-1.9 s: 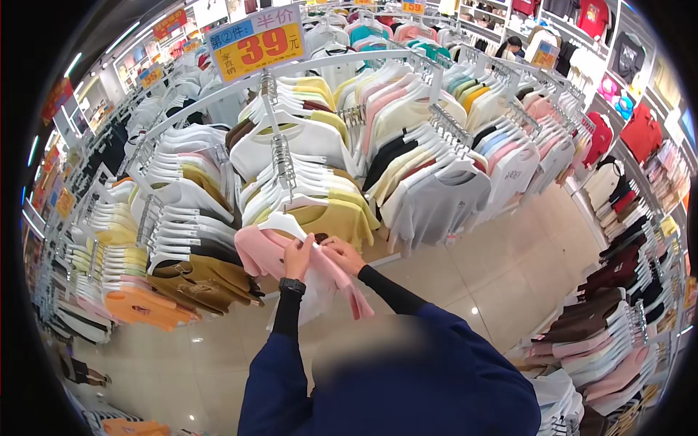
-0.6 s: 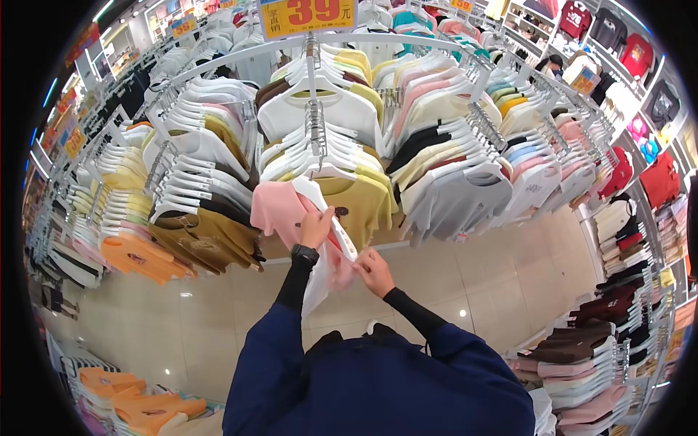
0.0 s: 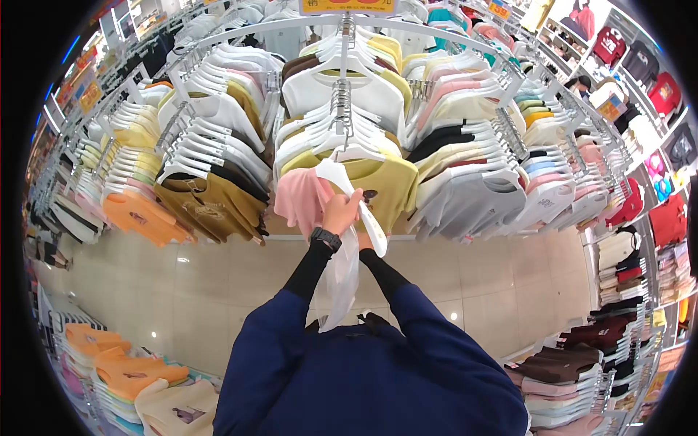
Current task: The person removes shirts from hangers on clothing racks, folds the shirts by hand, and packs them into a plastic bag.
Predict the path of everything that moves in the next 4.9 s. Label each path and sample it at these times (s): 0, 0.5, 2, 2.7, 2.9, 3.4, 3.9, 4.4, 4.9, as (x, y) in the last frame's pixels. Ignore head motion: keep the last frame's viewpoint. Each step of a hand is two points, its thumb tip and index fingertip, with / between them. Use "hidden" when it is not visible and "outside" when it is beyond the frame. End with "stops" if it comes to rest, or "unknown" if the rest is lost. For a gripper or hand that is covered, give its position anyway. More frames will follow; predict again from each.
pink T-shirt: (303, 198) (302, 200) (289, 213) (373, 227) (356, 194) (359, 180) (435, 226) (407, 261) (342, 260)
white plastic hanger: (340, 180) (337, 179) (331, 176) (334, 168) (325, 169) (330, 166) (331, 156) stops
translucent plastic bag: (341, 278) (336, 278) (340, 260) (353, 282) (349, 266) (343, 270) (360, 261) (374, 260) (310, 327)
left hand: (359, 190)/(358, 213) (357, 191)/(357, 213) (359, 186)/(354, 205) (361, 186)/(357, 201) (352, 188)/(348, 204) (356, 184)/(350, 198) (363, 186)/(352, 190) (403, 244)/(400, 226) (269, 269)/(272, 266)
right hand: (348, 230)/(349, 224) (344, 217)/(346, 213) (337, 205)/(335, 203) (341, 185)/(338, 186) (334, 150)/(329, 149) (377, 165)/(371, 161) (446, 209)/(442, 209) (406, 231)/(402, 232) (398, 212)/(392, 211)

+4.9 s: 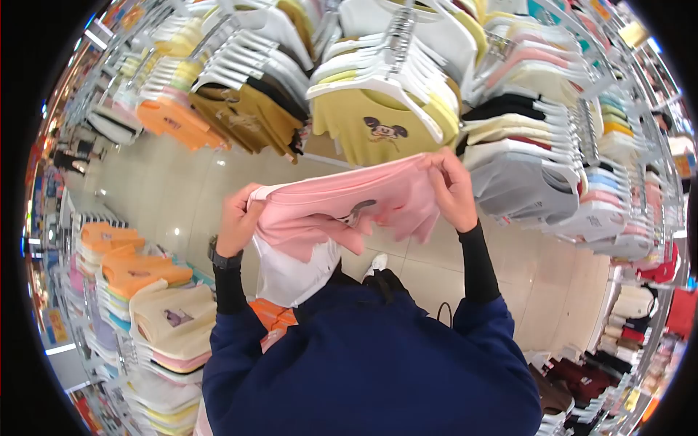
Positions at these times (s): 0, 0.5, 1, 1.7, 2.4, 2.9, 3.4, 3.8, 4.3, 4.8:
pink T-shirt: (347, 207) (225, 203) (155, 213) (119, 181) (97, 174) (88, 164) (92, 153) (90, 157) (86, 147) (98, 113)
translucent plastic bag: (292, 270) (180, 220) (138, 288) (120, 206) (106, 216) (94, 207) (96, 177) (84, 172) (78, 157) (87, 132)
left hand: (264, 197)/(270, 195) (172, 222)/(173, 224) (145, 216)/(152, 218) (120, 187)/(120, 183) (105, 194)/(105, 192) (93, 183)/(94, 180) (94, 164)/(99, 163) (84, 157)/(89, 155) (79, 147)/(83, 145) (89, 118)/(92, 118)
right hand: (430, 170)/(423, 166) (253, 146)/(255, 145) (154, 194)/(160, 201) (119, 180)/(109, 171) (87, 166)/(86, 167) (77, 156)/(78, 159) (85, 137)/(86, 143) (90, 144)/(90, 154) (88, 140)/(92, 143) (98, 109)/(101, 108)

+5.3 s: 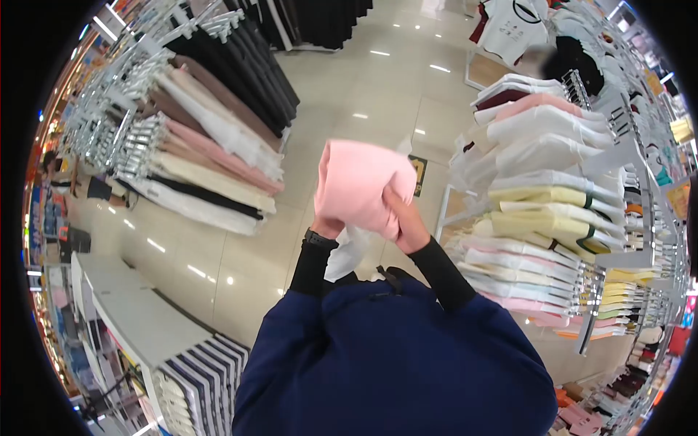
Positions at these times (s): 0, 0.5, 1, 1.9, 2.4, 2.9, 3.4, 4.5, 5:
pink T-shirt: (363, 187) (377, 107) (431, 69) (501, 36) (498, 36) (518, 62) (532, 83) (582, 109) hidden
translucent plastic bag: (347, 253) (320, 142) (381, 45) (477, 14) (506, 18) (546, 44) (560, 63) (602, 93) (610, 125)
left hand: (334, 170)/(350, 161) (360, 91)/(374, 98) (408, 43)/(424, 39) (486, 11)/(485, 13) (517, 20)/(518, 24) (551, 45)/(551, 50) (564, 60)/(564, 65) (603, 91)/(603, 93) (613, 116)/(613, 120)
right hand: (386, 186)/(377, 175) (386, 110)/(398, 106) (433, 68)/(437, 69) (494, 35)/(502, 40) (496, 38)/(505, 36) (513, 63)/(514, 67) (538, 90)/(538, 94) (585, 116)/(587, 119) (614, 126)/(618, 125)

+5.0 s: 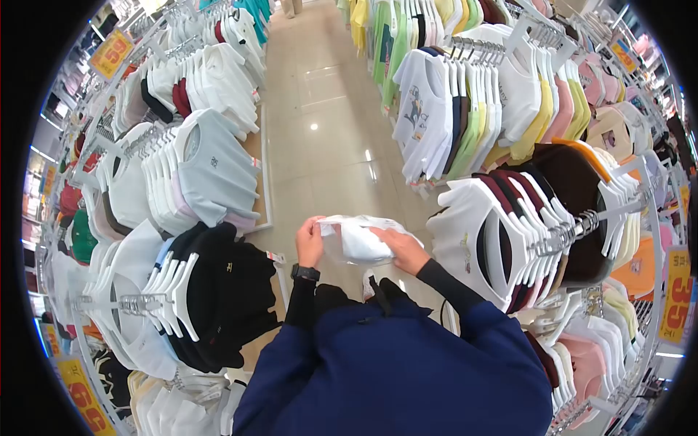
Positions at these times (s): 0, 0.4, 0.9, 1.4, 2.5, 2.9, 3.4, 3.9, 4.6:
pink T-shirt: hidden hidden hidden hidden hidden (308, 20) (322, 11) (334, 5) hidden
translucent plastic bag: (365, 240) (361, 193) (316, 141) (299, 91) (322, 37) (308, 23) (319, 29) (331, 9) (326, 9)
white T-shirt with green print: (369, 240) (380, 135) (364, 52) (338, 64) (326, 25) (331, 10) (349, 8) (359, 3) (349, 7)
left hand: (317, 223)/(325, 220) (316, 163)/(326, 159) (310, 102)/(316, 112) (300, 50)/(307, 54) (327, 20)/(325, 30) (329, 6)/(324, 13) (344, 16)/(345, 16) outside (357, 1)/(358, 1)
right hand: (391, 249)/(374, 231) (410, 149)/(420, 120) (395, 44)/(385, 39) (372, 62)/(366, 61) (327, 28)/(334, 27) (339, 7)/(341, 6) outside (383, 4)/(385, 2) outside

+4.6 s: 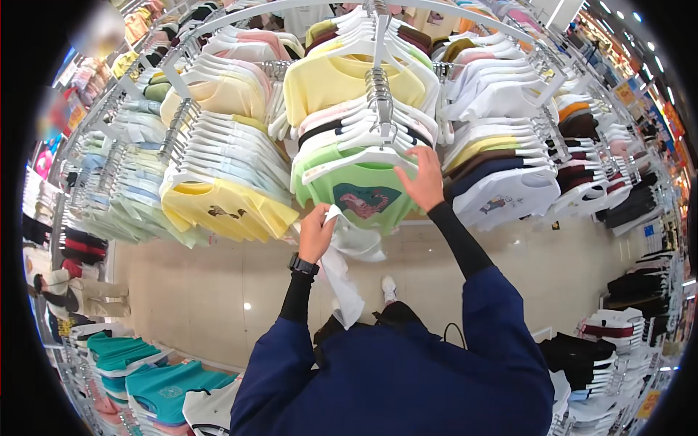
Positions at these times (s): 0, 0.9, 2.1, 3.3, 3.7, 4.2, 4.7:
translucent plastic bag: (340, 283) (322, 292) (383, 307) (416, 256) (415, 270) (385, 268) (380, 260)
white T-shirt with green print: (354, 238) (343, 249) (393, 242) (410, 211) (400, 201) stops
white plastic hanger: (373, 156) (415, 239) (404, 225) (433, 192) (433, 188) (419, 184) (417, 182)
left hand: (336, 216)/(333, 213) (323, 208)/(319, 203) (398, 242)/(400, 233) (386, 204)/(393, 197) (385, 238)/(406, 226) (350, 196)/(362, 183) (331, 175)/(342, 189)
right hand: (399, 169)/(410, 154) (439, 262)/(439, 246) (416, 242)/(423, 226) (443, 209)/(447, 187) (444, 201)/(449, 181) (429, 198)/(435, 177) (426, 195)/(436, 181)

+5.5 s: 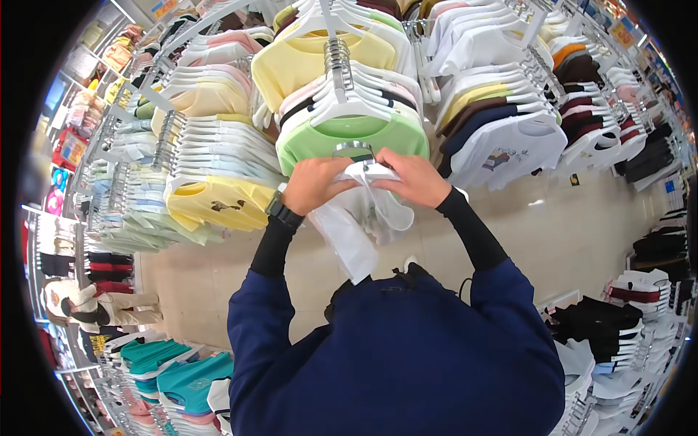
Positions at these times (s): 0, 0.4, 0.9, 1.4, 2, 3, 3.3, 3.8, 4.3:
translucent plastic bag: (345, 240) (359, 237) (344, 249) (338, 253) (349, 238) (317, 219) (316, 224) (310, 243) (317, 241)
white T-shirt with green print: (376, 207) (373, 200) (385, 208) (384, 207) (378, 193) (362, 187) (363, 183) (355, 182) (361, 185)
white plastic hanger: (365, 172) (364, 169) (350, 187) (334, 192) (345, 171) (350, 121) (355, 125) (354, 136) (357, 133)
left hand: (354, 182)/(351, 166) (348, 182)/(341, 166) (336, 201)/(329, 187) (328, 204)/(319, 190) (337, 188)/(331, 177) (301, 161)/(288, 156) (301, 170)/(293, 169) (288, 187)/(288, 181) (292, 186)/(294, 185)
right hand: (377, 184)/(382, 165) (405, 203)/(414, 203) (439, 176)/(441, 173) (443, 163)/(444, 157) (398, 177)/(388, 166) (409, 141)/(417, 129) (408, 143)/(416, 133) (415, 156)/(418, 144) (413, 149)/(415, 137)

